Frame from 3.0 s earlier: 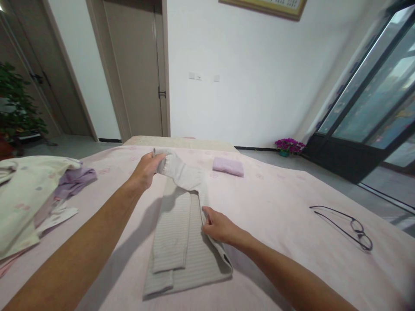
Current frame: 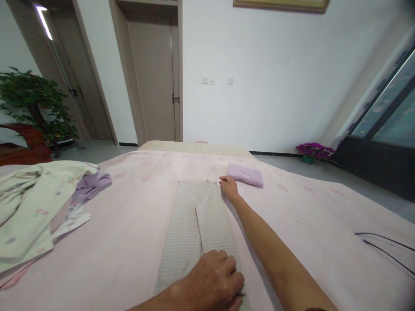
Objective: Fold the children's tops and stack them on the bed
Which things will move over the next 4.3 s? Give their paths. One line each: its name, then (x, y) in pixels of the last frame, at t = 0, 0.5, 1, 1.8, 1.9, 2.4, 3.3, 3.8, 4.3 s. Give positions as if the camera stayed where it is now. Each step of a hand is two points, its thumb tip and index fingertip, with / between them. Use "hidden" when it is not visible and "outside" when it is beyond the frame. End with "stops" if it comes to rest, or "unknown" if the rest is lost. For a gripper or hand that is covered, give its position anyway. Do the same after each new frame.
light grey ribbed children's top: (198, 228) (197, 228) (198, 228) (198, 229) (198, 229) (200, 240) stops
left hand: (239, 303)/(233, 286) (237, 296)/(231, 289) (220, 292)/(225, 295) (228, 290)/(228, 295) (231, 280)/(227, 289) (213, 243)/(215, 224) (207, 284)/(210, 287) (205, 274)/(207, 277) (206, 269)/(206, 271)
right hand: (221, 182)/(218, 178) (220, 190)/(212, 185) (217, 192)/(211, 186) (217, 192)/(212, 185) (218, 191)/(213, 185) (212, 198)/(210, 189) outside outside (224, 310)/outside

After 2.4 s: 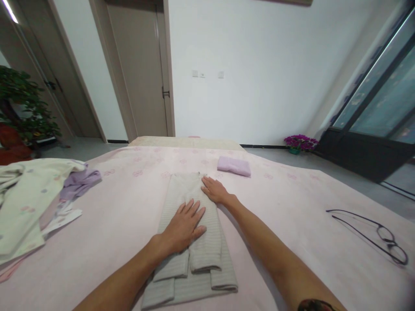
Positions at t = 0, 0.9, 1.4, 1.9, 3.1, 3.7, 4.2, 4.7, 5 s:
left hand: (204, 228)/(205, 211) (197, 261)/(200, 263) (195, 253)/(197, 255) (196, 248)/(196, 249) (204, 278)/(211, 268) (204, 277)/(211, 269) (203, 278)/(210, 269) (207, 277)/(212, 272) (181, 224)/(186, 227)
right hand: (203, 189)/(202, 181) (218, 298)/(219, 291) (215, 289)/(217, 285) (211, 278)/(216, 284) (218, 215)/(207, 208) (196, 202)/(196, 192) (198, 186)/(203, 177) (182, 202)/(188, 188) (188, 207)/(193, 192)

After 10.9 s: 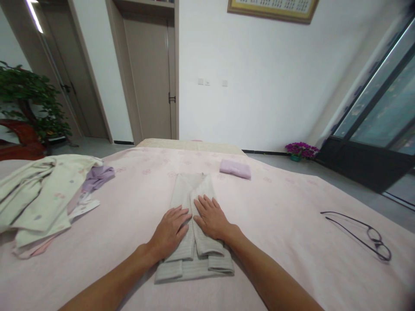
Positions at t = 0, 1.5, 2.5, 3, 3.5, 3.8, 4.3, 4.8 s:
light grey ribbed children's top: (194, 221) (193, 221) (195, 199) (194, 198) (192, 198) (193, 220) (193, 217) (194, 191)
left hand: (186, 225)/(192, 216) (168, 227)/(176, 225) (178, 196)/(173, 205) (173, 207)/(176, 198) (164, 216)/(177, 210) (158, 239)/(172, 229) (167, 225)/(177, 214) (174, 188)/(174, 191)
right hand: (195, 217)/(195, 201) (219, 230)/(209, 221) (215, 193)/(212, 199) (217, 203)/(216, 192) (221, 218)/(211, 210) (228, 245)/(213, 229) (221, 226)/(212, 214) unknown

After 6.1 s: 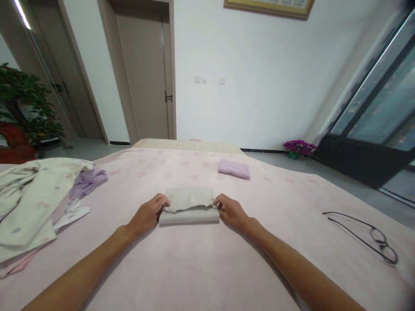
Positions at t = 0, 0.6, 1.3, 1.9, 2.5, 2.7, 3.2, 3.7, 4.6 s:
light grey ribbed children's top: (190, 206) (189, 205) (189, 206) (188, 205) (191, 208) (188, 207) (188, 197) (243, 140) (234, 163)
left hand: (161, 208)/(169, 206) (162, 208)/(170, 201) (168, 214)/(171, 211) (169, 218)/(179, 212) (177, 223)/(183, 216) (179, 224)/(185, 218) (154, 199)/(159, 185) (169, 206)/(174, 203) (171, 209)/(177, 209)
right hand: (221, 209)/(216, 205) (217, 207)/(209, 201) (221, 206)/(214, 203) (204, 218)/(204, 215) (201, 233)/(198, 229) (199, 237)/(193, 210) (202, 197)/(201, 197) (245, 143)/(244, 139) (233, 165)/(230, 160)

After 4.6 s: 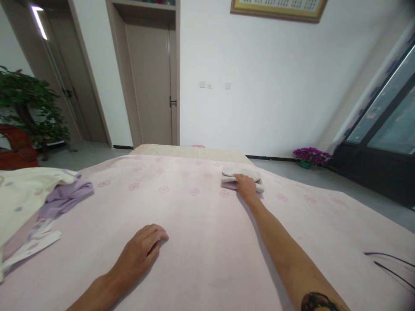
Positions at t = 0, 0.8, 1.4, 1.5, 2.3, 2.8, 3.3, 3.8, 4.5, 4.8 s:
right hand: (240, 179)/(236, 173) (252, 187)/(241, 179) (231, 188)/(228, 175) (232, 187)/(228, 174) (229, 183)/(228, 169) (235, 180)/(230, 172) (237, 185)/(233, 175) (247, 181)/(247, 176) (229, 196)/(229, 184) (214, 218)/(217, 206)

